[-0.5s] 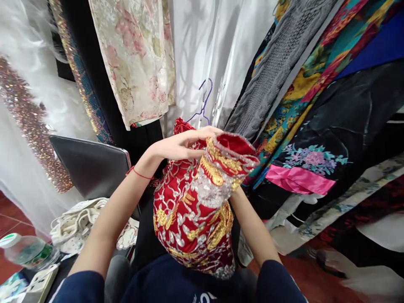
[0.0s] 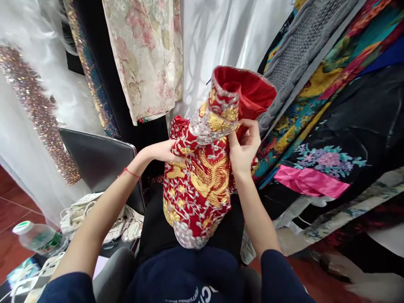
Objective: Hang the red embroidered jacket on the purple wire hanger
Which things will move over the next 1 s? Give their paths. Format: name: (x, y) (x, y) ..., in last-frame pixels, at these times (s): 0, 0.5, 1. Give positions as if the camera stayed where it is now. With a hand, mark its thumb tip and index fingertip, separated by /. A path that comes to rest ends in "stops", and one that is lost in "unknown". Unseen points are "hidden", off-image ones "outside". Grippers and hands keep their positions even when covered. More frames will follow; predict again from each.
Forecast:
red embroidered jacket: (205, 167) (147, 142) (91, 157)
right hand: (229, 131)/(234, 130) (166, 131)/(171, 109) (115, 179)/(100, 181)

